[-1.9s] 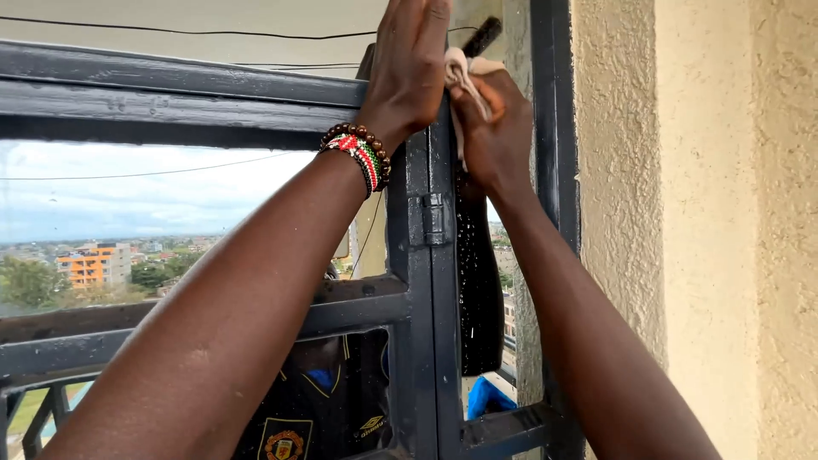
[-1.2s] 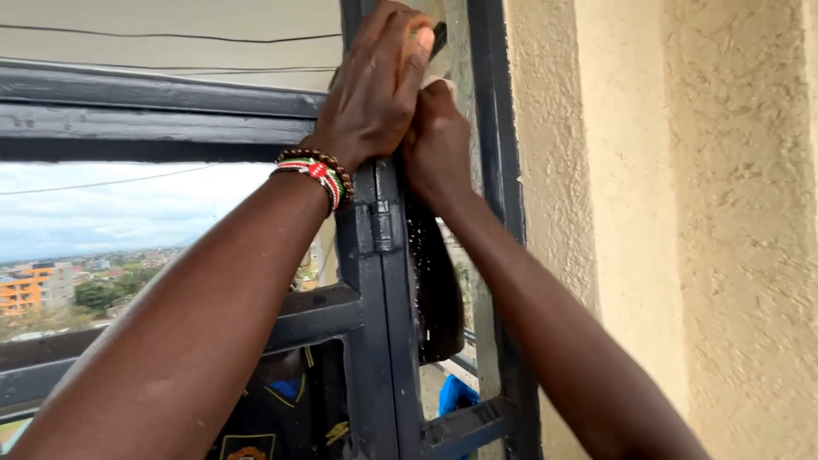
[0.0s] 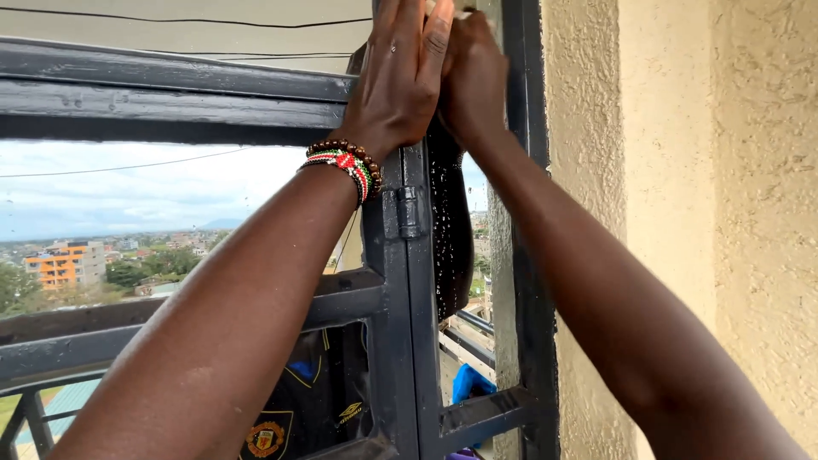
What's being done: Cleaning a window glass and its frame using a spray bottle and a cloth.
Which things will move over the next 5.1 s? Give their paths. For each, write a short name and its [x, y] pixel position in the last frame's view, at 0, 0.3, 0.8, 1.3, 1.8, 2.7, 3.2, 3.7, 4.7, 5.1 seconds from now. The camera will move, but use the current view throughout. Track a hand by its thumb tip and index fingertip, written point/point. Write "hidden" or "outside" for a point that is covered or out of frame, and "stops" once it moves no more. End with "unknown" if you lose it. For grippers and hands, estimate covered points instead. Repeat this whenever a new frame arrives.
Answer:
beige cleaning cloth: [452, 85] [451, 89] hidden hidden hidden outside outside outside outside outside
left hand: [447, 9]/outside [442, 26]/outside [482, 67]/[461, 4] [491, 75]/[467, 20] [497, 58]/[475, 17] outside/[558, 425] outside outside outside outside
right hand: [462, 9]/[463, 21] [446, 111]/[443, 93] [447, 153]/[442, 128] [462, 70]/[473, 66] [437, 49]/[447, 33] [604, 414]/[574, 385] outside outside outside outside

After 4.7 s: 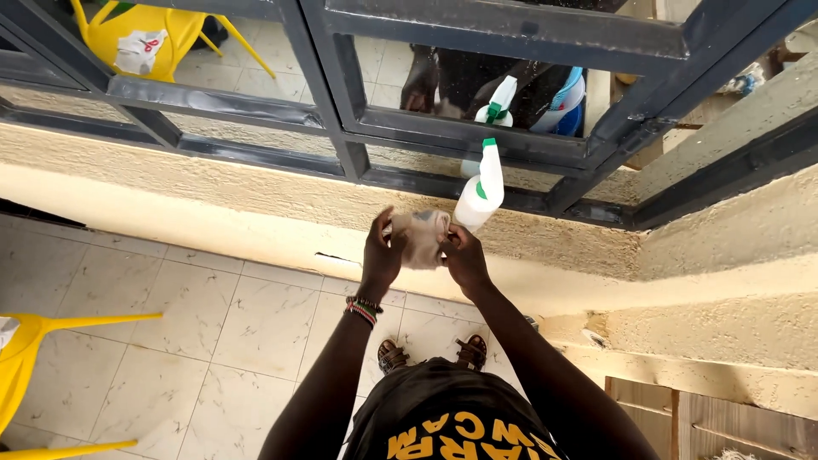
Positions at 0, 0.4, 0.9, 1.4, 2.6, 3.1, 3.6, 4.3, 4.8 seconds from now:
beige cleaning cloth: [419, 239] [411, 231] [416, 220] [407, 229] hidden hidden hidden hidden hidden
white spray bottle with green nozzle: [479, 194] [479, 194] [469, 189] [534, 199] hidden hidden hidden hidden hidden
left hand: [407, 235]/[396, 212] [409, 245]/[410, 216] [406, 209]/[407, 195] [475, 203]/[515, 169] unknown
right hand: [439, 237]/[439, 236] [444, 233]/[467, 225] [445, 196]/[490, 157] [503, 191]/[526, 159] unknown

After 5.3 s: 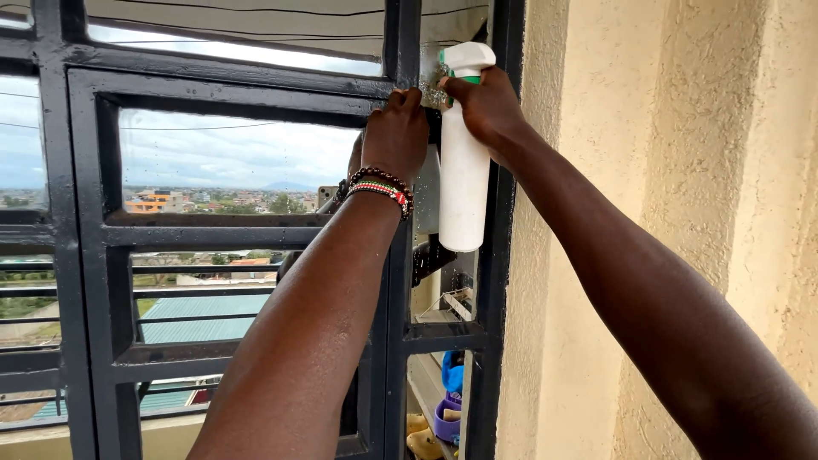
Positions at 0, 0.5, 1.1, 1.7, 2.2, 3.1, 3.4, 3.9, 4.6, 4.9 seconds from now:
white spray bottle with green nozzle: [464, 153] [460, 128] [476, 127] [503, 129] [477, 122] [437, 135] [422, 146] [356, 149] [254, 125] [267, 91]
left hand: [416, 128]/[414, 118] [417, 104]/[413, 82] [407, 114]/[408, 104] [404, 115]/[408, 107] [413, 110]/[411, 113] [373, 132]/[394, 112] [256, 123]/[281, 116] [180, 127]/[191, 92] [212, 109]/[211, 100] [206, 99]/[209, 99]
right hand: [440, 77]/[445, 83] [442, 54]/[446, 66] [460, 51]/[470, 54] [500, 52]/[518, 52] [468, 42]/[476, 50] [411, 58]/[417, 61] [394, 71]/[401, 74] [324, 74]/[331, 74] [200, 47]/[208, 45] outside/[229, 3]

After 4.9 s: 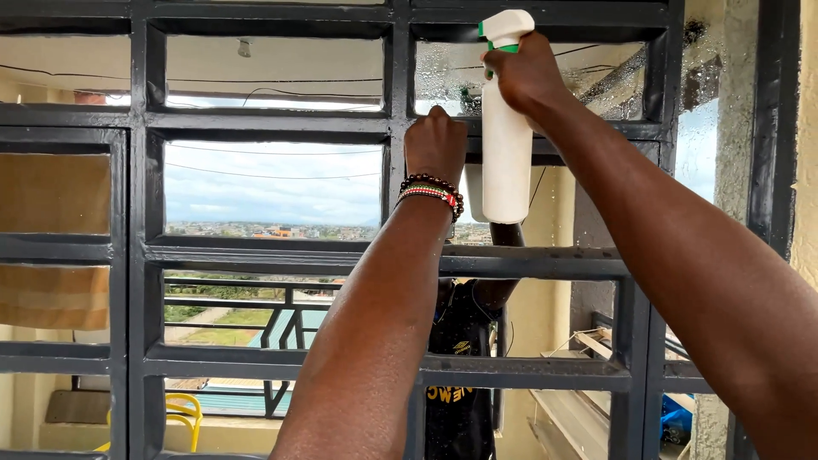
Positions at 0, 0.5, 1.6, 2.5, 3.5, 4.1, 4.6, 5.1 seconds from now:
white spray bottle with green nozzle: [506, 128] [590, 112] [648, 165] [663, 242] outside outside outside outside
left hand: [448, 138]/[448, 138] [446, 149]/[438, 139] [521, 185]/[525, 148] [597, 236]/[609, 202] outside outside outside outside
right hand: [483, 57]/[488, 61] [577, 42]/[587, 39] [630, 98]/[628, 96] [657, 171]/[654, 175] outside outside outside outside

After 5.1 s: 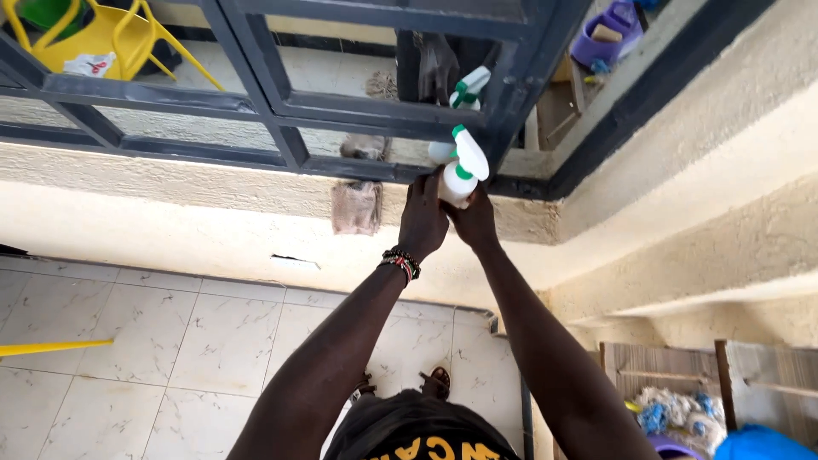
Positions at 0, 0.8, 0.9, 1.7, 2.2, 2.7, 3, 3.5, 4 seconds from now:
beige cleaning cloth: [357, 207] [357, 207] [357, 207] [388, 177] [421, 122] [572, 21] outside hidden hidden
white spray bottle with green nozzle: [460, 176] [370, 112] [370, 112] [370, 112] [370, 112] [370, 112] [370, 112] [370, 112] hidden
left hand: [440, 204]/[441, 166] [370, 171]/[370, 140] [357, 163]/[362, 142] [351, 140]/[353, 132] [391, 65]/[397, 46] outside outside unknown
right hand: [437, 201]/[461, 176] [395, 187]/[410, 180] [390, 186]/[399, 184] [357, 162]/[375, 148] [381, 93]/[391, 69] outside outside unknown

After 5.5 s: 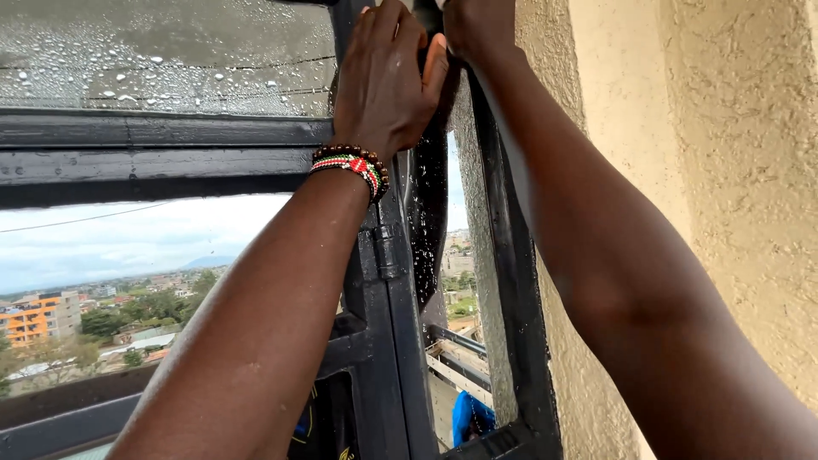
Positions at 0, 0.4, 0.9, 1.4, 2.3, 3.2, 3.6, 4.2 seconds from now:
beige cleaning cloth: hidden [465, 71] [478, 132] [448, 159] hidden [451, 81] [441, 36] [430, 51]
left hand: [446, 39]/[417, 45] [428, 42]/[417, 43] [402, 18]/[397, 28] [412, 31]/[417, 24] [434, 22]/[433, 12] [428, 11]/outside [473, 57]/outside [405, 79]/[397, 45]
right hand: [451, 6]/[459, 11] [465, 81]/[464, 58] [473, 140]/[466, 96] [456, 173]/[424, 127] [412, 24]/outside [423, 107]/[413, 70] [424, 69]/[409, 48] [404, 87]/[398, 31]

